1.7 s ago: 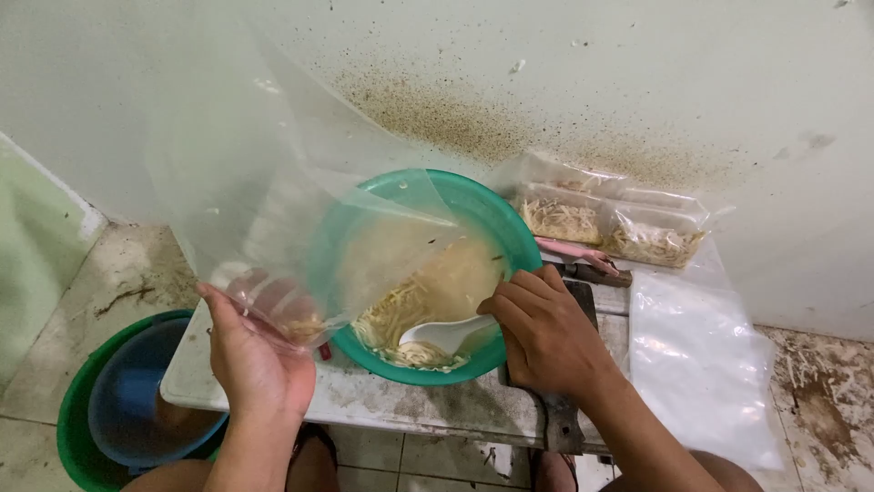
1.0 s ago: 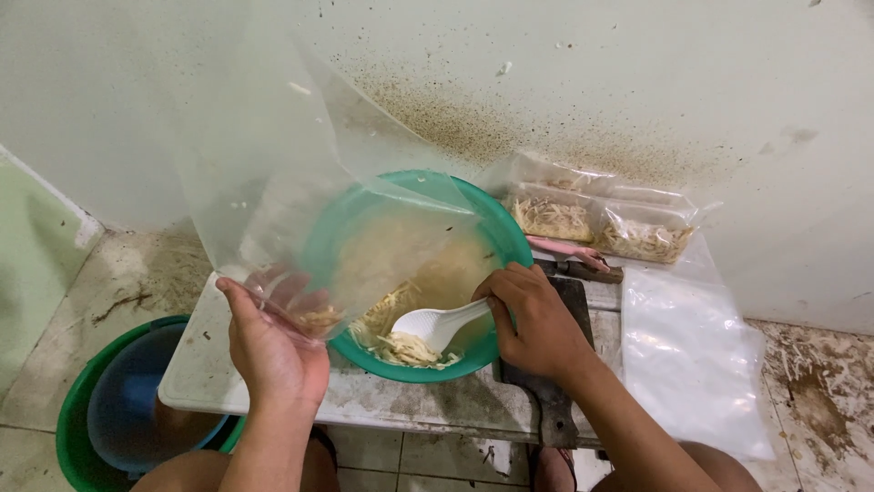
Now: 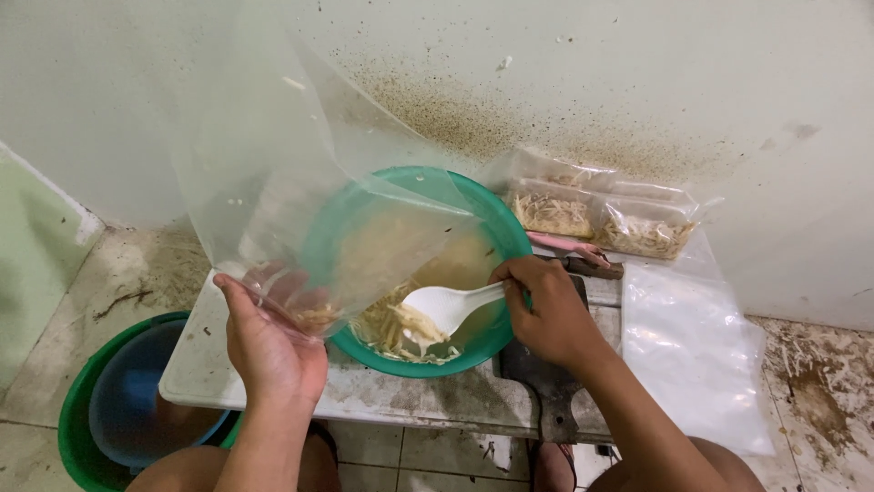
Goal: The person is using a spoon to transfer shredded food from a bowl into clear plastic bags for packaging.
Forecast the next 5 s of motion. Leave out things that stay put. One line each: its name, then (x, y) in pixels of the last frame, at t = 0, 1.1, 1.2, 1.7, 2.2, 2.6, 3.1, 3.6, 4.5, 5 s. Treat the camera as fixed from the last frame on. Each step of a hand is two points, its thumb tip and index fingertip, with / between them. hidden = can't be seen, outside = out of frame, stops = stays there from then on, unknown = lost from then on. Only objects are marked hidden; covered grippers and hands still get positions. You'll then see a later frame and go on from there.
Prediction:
white plastic spoon: (457, 303) (437, 321) (438, 322) (458, 296) (508, 278) (457, 315) (442, 325) (434, 316) (546, 157) (730, 161)
clear plastic bag: (307, 189) (309, 186) (309, 186) (302, 185) (292, 205) (292, 188) (309, 178) (301, 172) (302, 190) (377, 224)
left hand: (214, 280)/(273, 259) (215, 278)/(268, 260) (215, 276)/(267, 259) (205, 277)/(263, 261) (179, 289)/(239, 272) (195, 282)/(247, 270) (201, 273)/(263, 262) (191, 270)/(251, 261) (180, 271)/(242, 262) (241, 275)/(316, 268)
right hand: (510, 283)/(491, 288) (485, 291)/(471, 299) (489, 296)/(476, 305) (514, 277)/(497, 281) (557, 276)/(541, 273) (500, 297)/(484, 293) (477, 305)/(473, 310) (470, 294)/(458, 301) (648, 165)/(622, 164) outside/(860, 188)

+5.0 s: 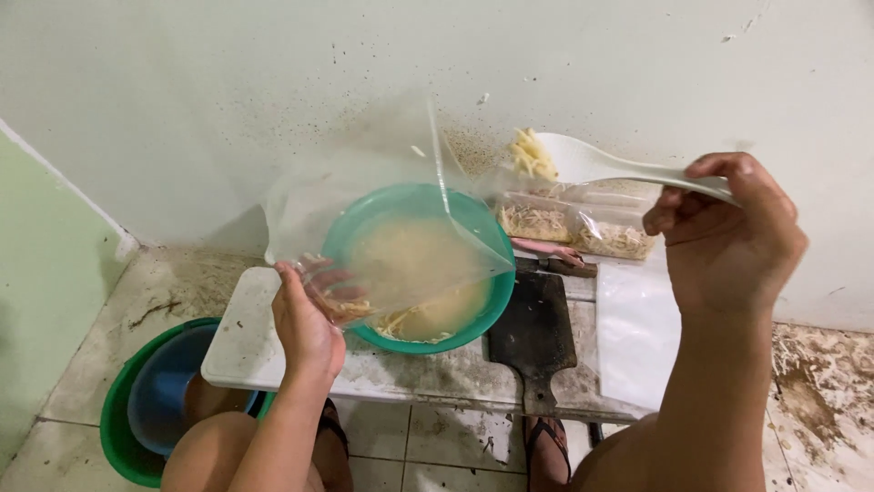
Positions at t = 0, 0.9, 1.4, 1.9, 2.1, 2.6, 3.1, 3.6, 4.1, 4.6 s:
white plastic spoon: (615, 167) (593, 201) (561, 220) (453, 258) (438, 274) (459, 262) (432, 278) (429, 286) (476, 267) (457, 280)
clear plastic bag: (380, 225) (410, 235) (423, 239) (417, 226) (431, 238) (450, 241) (457, 253) (459, 259) (439, 240) (439, 239)
left hand: (276, 264)/(332, 261) (308, 265)/(359, 266) (323, 264)/(368, 264) (337, 262)/(369, 261) (341, 265)/(372, 260) (372, 292)/(378, 262) (347, 268)/(378, 241) (342, 267)/(375, 243) (324, 268)/(362, 248) (323, 268)/(361, 250)
right hand: (729, 178)/(693, 181) (719, 188)/(674, 204) (641, 205)/(612, 214) (499, 230)/(491, 236) (485, 254)/(484, 254) (515, 251)/(512, 253) (481, 282)/(477, 271) (487, 286)/(476, 279) (542, 257)/(540, 249) (520, 266)/(513, 260)

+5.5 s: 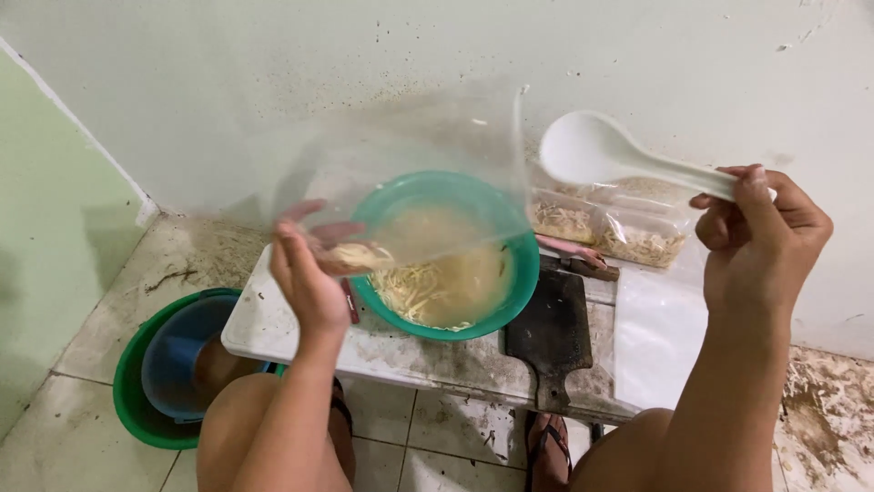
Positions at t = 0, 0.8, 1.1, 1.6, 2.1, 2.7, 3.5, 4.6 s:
white plastic spoon: (635, 161) (490, 214) (470, 213) (452, 245) (467, 278) (522, 246) (486, 276) (467, 283)
clear plastic bag: (410, 184) (333, 143) (334, 145) (342, 148) (336, 148) (335, 151) (346, 155) (322, 162)
left hand: (281, 233)/(317, 206) (245, 223)/(270, 197) (249, 220)/(272, 194) (260, 218)/(284, 192) (258, 220)/(278, 197) (257, 220)/(279, 198) (273, 219)/(296, 196) (272, 224)/(298, 204)
right hand: (742, 170)/(729, 190) (530, 230)/(511, 220) (507, 230)/(493, 219) (499, 248)/(474, 244) (521, 270)/(493, 271) (557, 239)/(551, 239) (509, 263)/(501, 268) (491, 268)/(483, 266)

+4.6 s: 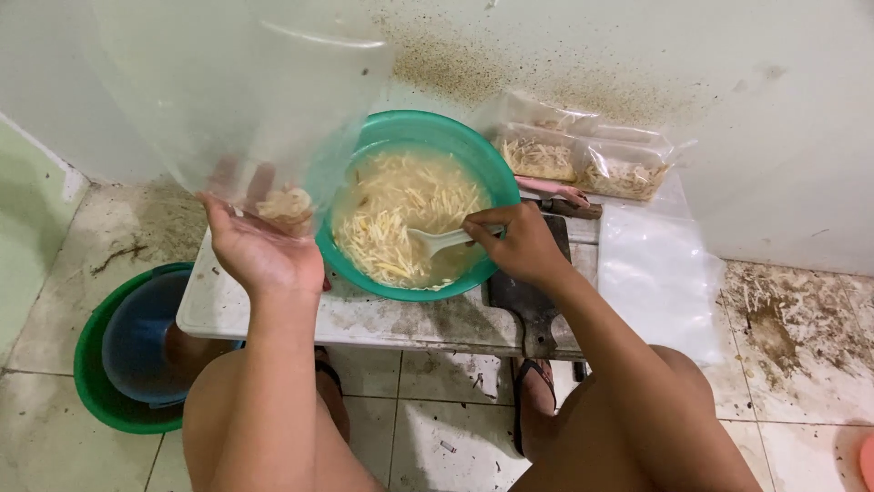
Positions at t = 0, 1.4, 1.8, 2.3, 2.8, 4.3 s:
white plastic spoon: (445, 239) (433, 238) (426, 242) (460, 209) (447, 234) (441, 239)
clear plastic bag: (253, 109) (277, 121) (264, 124) (234, 125) (224, 125) (249, 127)
left hand: (201, 193)/(231, 165) (208, 187)/(246, 166) (201, 187)/(239, 167) (178, 184)/(212, 164) (165, 184)/(202, 160) (187, 184)/(222, 162)
right hand: (471, 221)/(461, 219) (458, 227)/(463, 229) (462, 226)/(463, 232) (492, 197)/(492, 200) (468, 222)/(471, 222) (471, 224)/(473, 226)

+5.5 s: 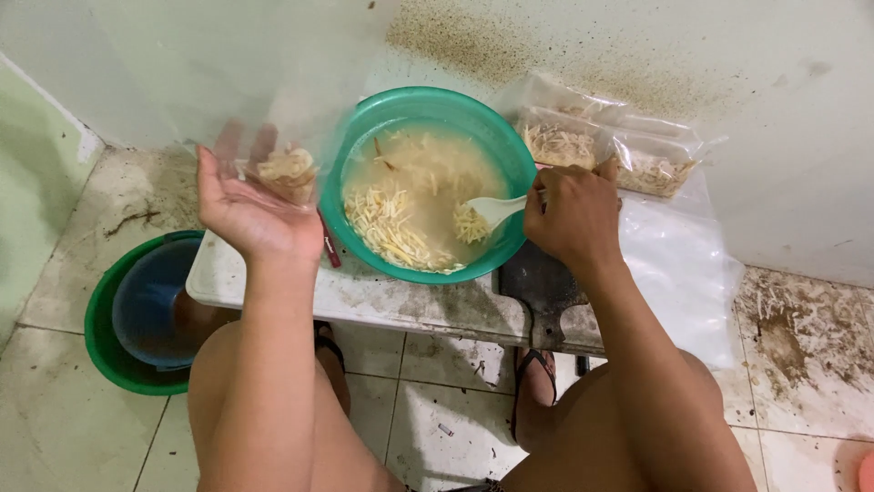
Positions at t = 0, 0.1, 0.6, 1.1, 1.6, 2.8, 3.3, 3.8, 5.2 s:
white plastic spoon: (500, 208) (505, 208) (506, 203) (510, 202) (511, 201) (517, 197) (519, 195) (522, 194) (536, 183)
clear plastic bag: (257, 85) (248, 84) (254, 84) (191, 78) (210, 79) (220, 75) (232, 63) (252, 55) (307, 70)
left hand: (194, 147)/(232, 130) (186, 146)/(222, 128) (197, 147)/(233, 127) (157, 152)/(189, 121) (167, 152)/(198, 119) (177, 150)/(208, 118) (187, 149)/(212, 124) (201, 150)/(221, 119) (260, 166)/(288, 136)
right hand: (536, 191)/(539, 197) (541, 192)/(543, 198) (547, 192)/(546, 194) (552, 187)/(553, 195) (554, 186)/(556, 194) (560, 184)/(561, 193) (548, 185)/(552, 190) (558, 182)/(563, 200) (602, 146)/(577, 177)

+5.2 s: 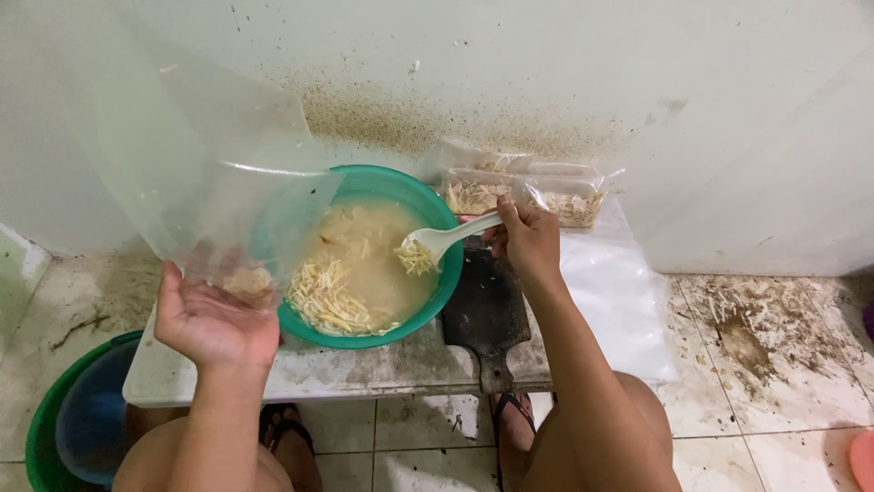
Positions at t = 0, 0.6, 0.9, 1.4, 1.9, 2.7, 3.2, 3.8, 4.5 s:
white plastic spoon: (451, 236) (456, 242) (448, 234) (433, 237) (425, 237) (448, 226) (451, 225) (449, 225) (444, 219)
left hand: (171, 265)/(201, 233) (166, 266)/(207, 237) (159, 257)/(203, 227) (157, 263)/(197, 231) (161, 265)/(197, 231) (153, 263)/(197, 237) (158, 258)/(200, 231) (157, 261)/(194, 231) (166, 262)/(201, 237)
right hand: (500, 197)/(485, 225) (508, 202)/(489, 219) (491, 203)/(475, 221) (478, 212)/(462, 225) (476, 216)/(460, 226) (505, 201)/(489, 214) stops

